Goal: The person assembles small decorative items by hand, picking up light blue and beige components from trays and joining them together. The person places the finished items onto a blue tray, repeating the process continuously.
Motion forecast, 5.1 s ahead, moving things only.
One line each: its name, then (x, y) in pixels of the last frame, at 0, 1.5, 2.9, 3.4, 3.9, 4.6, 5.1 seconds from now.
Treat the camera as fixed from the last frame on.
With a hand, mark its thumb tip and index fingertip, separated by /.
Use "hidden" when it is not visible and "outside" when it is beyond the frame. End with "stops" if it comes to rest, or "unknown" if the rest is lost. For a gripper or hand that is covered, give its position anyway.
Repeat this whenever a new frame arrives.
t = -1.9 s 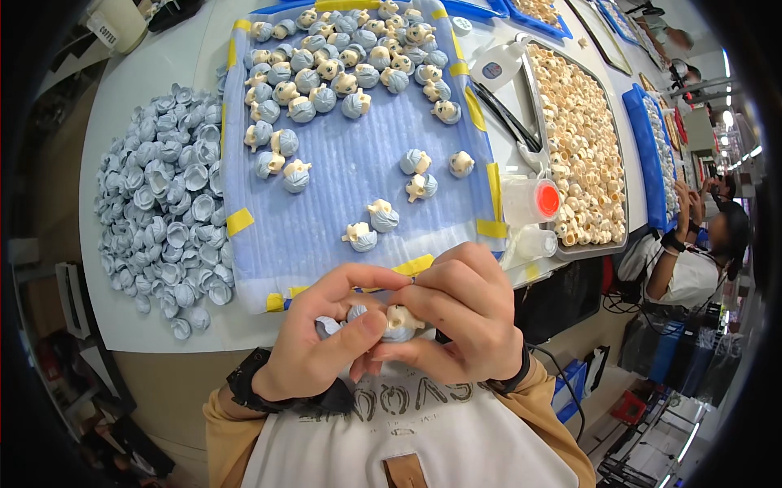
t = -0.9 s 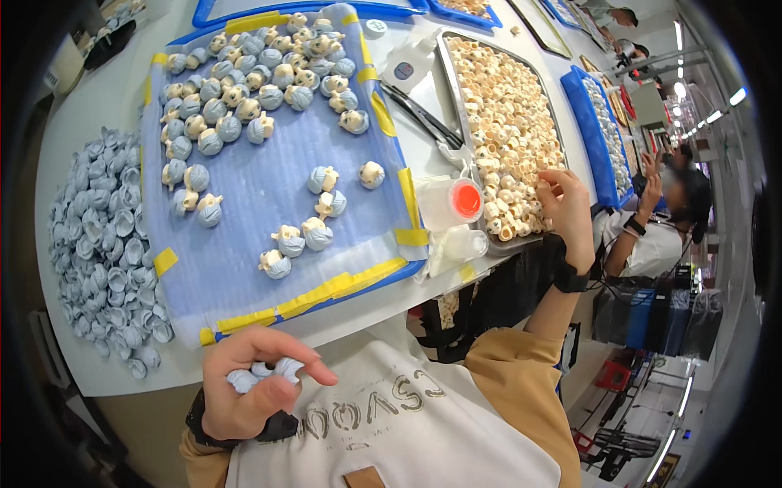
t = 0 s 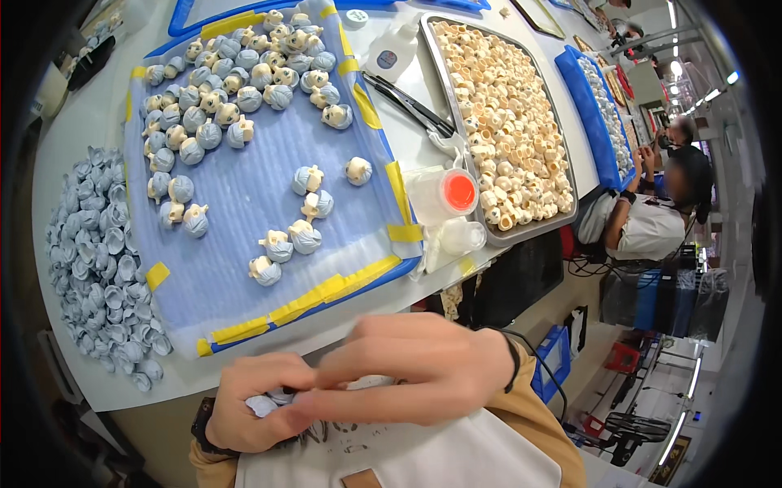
beige doll head: hidden (351, 363) (293, 360) (295, 354) (294, 346) (289, 336) (280, 330)
handful of light blue shells: (271, 400) (271, 367) (286, 375) (242, 371) (248, 366) (276, 388) (269, 387)
left hand: (306, 408)/(316, 376) (308, 377)/(309, 320) (272, 322)/(318, 344) (274, 351)/(303, 354) (272, 344)/(315, 336) (265, 325)/(308, 356) (241, 313)/(302, 358)
right hand: (358, 399)/(326, 384) (381, 367)/(371, 328) (306, 378)/(274, 322) (300, 371)/(297, 320) (286, 376)/(281, 312) (284, 364)/(275, 299) (276, 368)/(266, 293)

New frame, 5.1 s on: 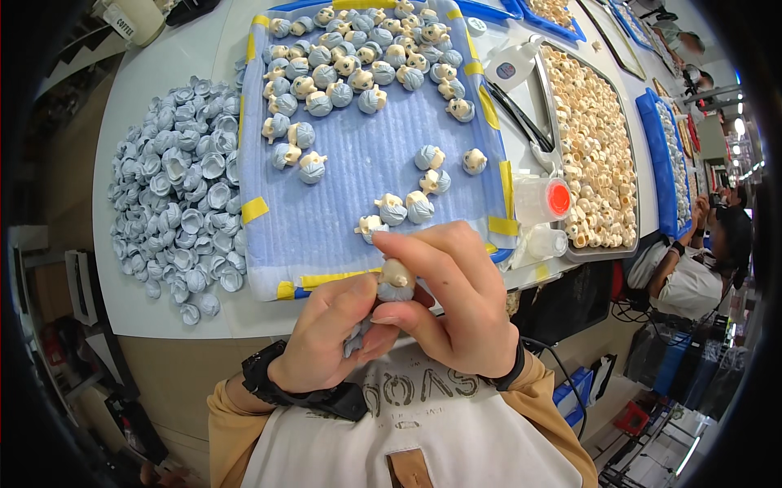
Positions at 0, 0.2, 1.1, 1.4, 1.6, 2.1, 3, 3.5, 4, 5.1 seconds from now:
beige doll head: (396, 279) (398, 282) (421, 279) (382, 153) (333, 136) stops
beige doll head: hidden hidden hidden hidden hidden (638, 200) (386, 311) (566, 264) (564, 206) (524, 274)
handful of light blue shells: (356, 339) (358, 338) (323, 328) (311, 325) (317, 317) (363, 307) (365, 310) (368, 305) (296, 272) (378, 301)
left hand: (351, 259)/(394, 317) (354, 264)/(394, 316) (294, 314)/(333, 349) (267, 289)/(314, 305) (287, 304)/(333, 284) (348, 292)/(393, 278) (362, 315)/(392, 295) (367, 311)/(387, 277) (259, 247)/(308, 220) (390, 326)/(399, 269)
right hand: (372, 320)/(388, 243) (374, 314)/(389, 247) (402, 309)/(414, 264) (402, 235)/(412, 157) (593, 228)/(612, 190) (633, 212)/(644, 202) (424, 346)/(428, 307) (569, 272)/(582, 240) (577, 213)/(575, 197) (537, 281)/(553, 251)

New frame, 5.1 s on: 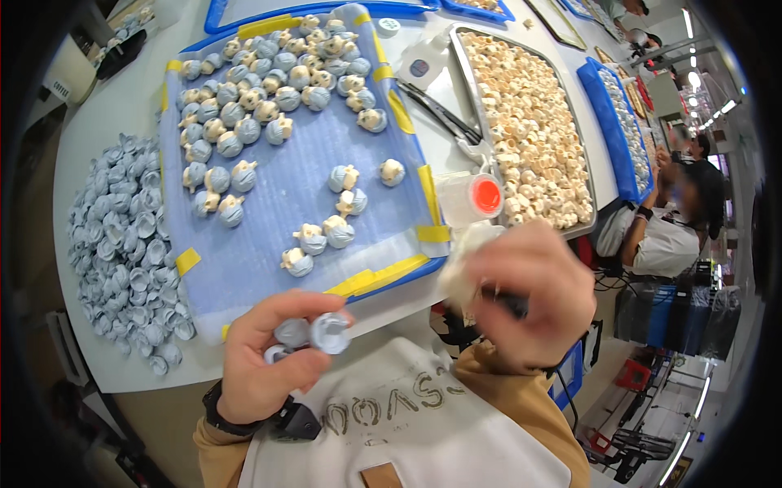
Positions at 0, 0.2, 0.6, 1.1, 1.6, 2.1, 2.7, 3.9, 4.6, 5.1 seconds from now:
beige doll head: (457, 283) (367, 349) (349, 345) (335, 343) (393, 221) stops
beige doll head: hidden hidden hidden hidden hidden (565, 248) hidden (496, 198) (505, 235) (359, 348)
handful of light blue shells: (305, 335) (285, 344) (280, 351) (287, 350) (254, 361) (295, 354) (298, 363) (299, 352) (312, 350) (288, 361)
left hand: (320, 359)/(323, 300) (337, 368)/(327, 313) (335, 376)/(317, 321) (315, 353)/(308, 303) (233, 338)/(254, 313) (311, 370)/(300, 314) (324, 373)/(319, 324) (294, 364)/(311, 315) (328, 373)/(321, 317) (340, 370)/(344, 320)
right hand: (468, 292)/(473, 262) (387, 356)/(373, 335) (351, 388)/(331, 329) (334, 362)/(336, 317) (572, 190)/(581, 170) (542, 255)/(553, 221) (320, 387)/(309, 332) (500, 207)/(500, 185) (496, 251)/(518, 219) (367, 371)/(350, 333)

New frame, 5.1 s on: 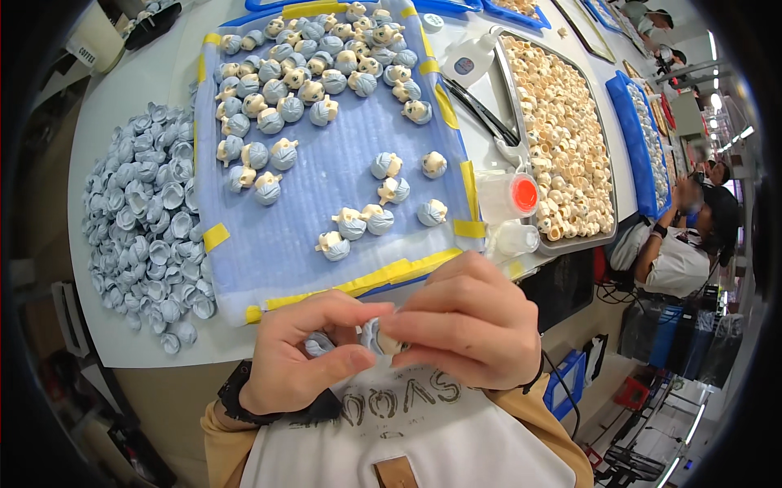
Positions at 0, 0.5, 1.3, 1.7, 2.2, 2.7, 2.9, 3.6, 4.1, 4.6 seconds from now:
beige doll head: (389, 337) (375, 332) (404, 217) stops
beige doll head: hidden hidden hidden hidden hidden (340, 353) (344, 355) (525, 199) stops
handful of light blue shells: (319, 345) (303, 340) (274, 332) (344, 345) hidden hidden hidden (360, 337) stops
left hand: (372, 357)/(381, 306) (340, 328)/(371, 312) (234, 345)/(275, 295) (331, 361)/(349, 316) (337, 372)/(360, 350) (330, 373)/(360, 328) (328, 370)/(366, 336) (346, 358)/(364, 310) (347, 359)/(362, 306) (348, 363)/(356, 310)
right hand: (401, 359)/(394, 319) (361, 350)/(370, 296) (600, 203)/(606, 185) (606, 180)/(613, 175) (375, 383)/(353, 371) (367, 359)/(354, 354) (368, 364)/(363, 352) (537, 208)/(538, 186) (537, 206)/(540, 186) (530, 202)/(539, 183)

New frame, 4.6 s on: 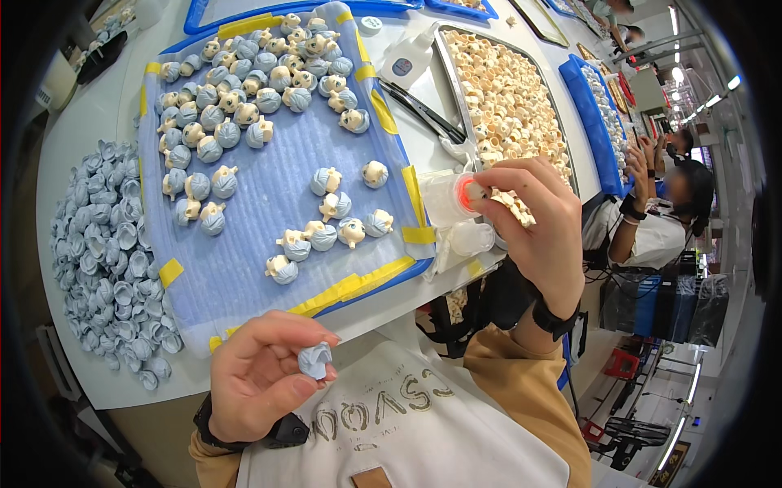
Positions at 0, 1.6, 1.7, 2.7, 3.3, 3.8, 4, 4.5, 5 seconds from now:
beige doll head: (477, 192) (351, 354) (350, 354) (376, 238) stops
handful of light blue shells: hidden hidden hidden (145, 370) (147, 375) (137, 390) (138, 383) (150, 424) (232, 358)
left hand: (308, 387)/(309, 333) (325, 384)/(273, 281) (323, 383)/(274, 282) (175, 355)/(109, 351) (161, 363)/(133, 361) (132, 368)/(126, 369) (130, 365)/(126, 369) (117, 389)/(137, 399) (237, 361)/(268, 327)
right hand: (481, 202)/(487, 181) (334, 396)/(332, 335) (333, 395)/(332, 336) (361, 305)/(337, 250) (366, 312)/(346, 270) (380, 345)/(369, 324) (556, 209)/(564, 193) (549, 151)/(552, 144) (571, 187)/(572, 159)

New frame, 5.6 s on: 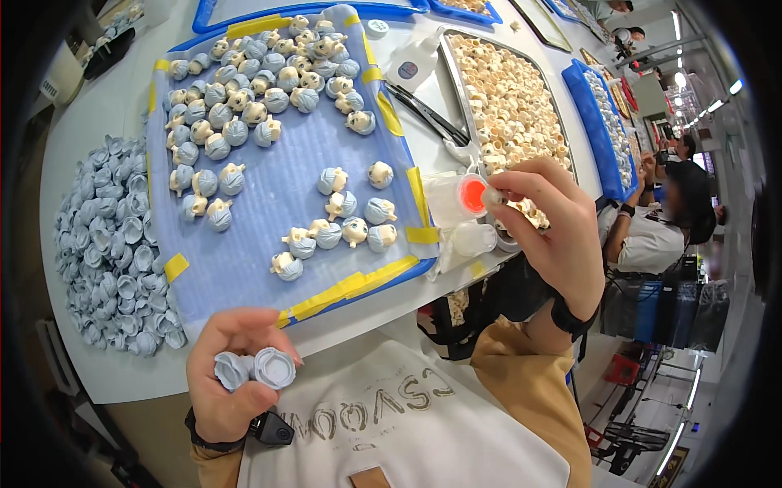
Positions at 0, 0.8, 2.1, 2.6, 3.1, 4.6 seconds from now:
beige doll head: (494, 198) (480, 193) (321, 360) (340, 256) stops
handful of light blue shells: (254, 368) (258, 368) (264, 364) (244, 379) (272, 363) (327, 365)
left hand: (268, 391)/(265, 322) (269, 389)/(265, 335) (304, 363)/(298, 325) (204, 360)/(252, 368) (243, 361)/(288, 314) (329, 384)/(350, 353)
right hand: (497, 206)/(501, 185) (479, 203)/(493, 180) (320, 374)/(325, 330) (350, 304)/(350, 250) (546, 172)/(549, 163) (499, 285)/(497, 265)

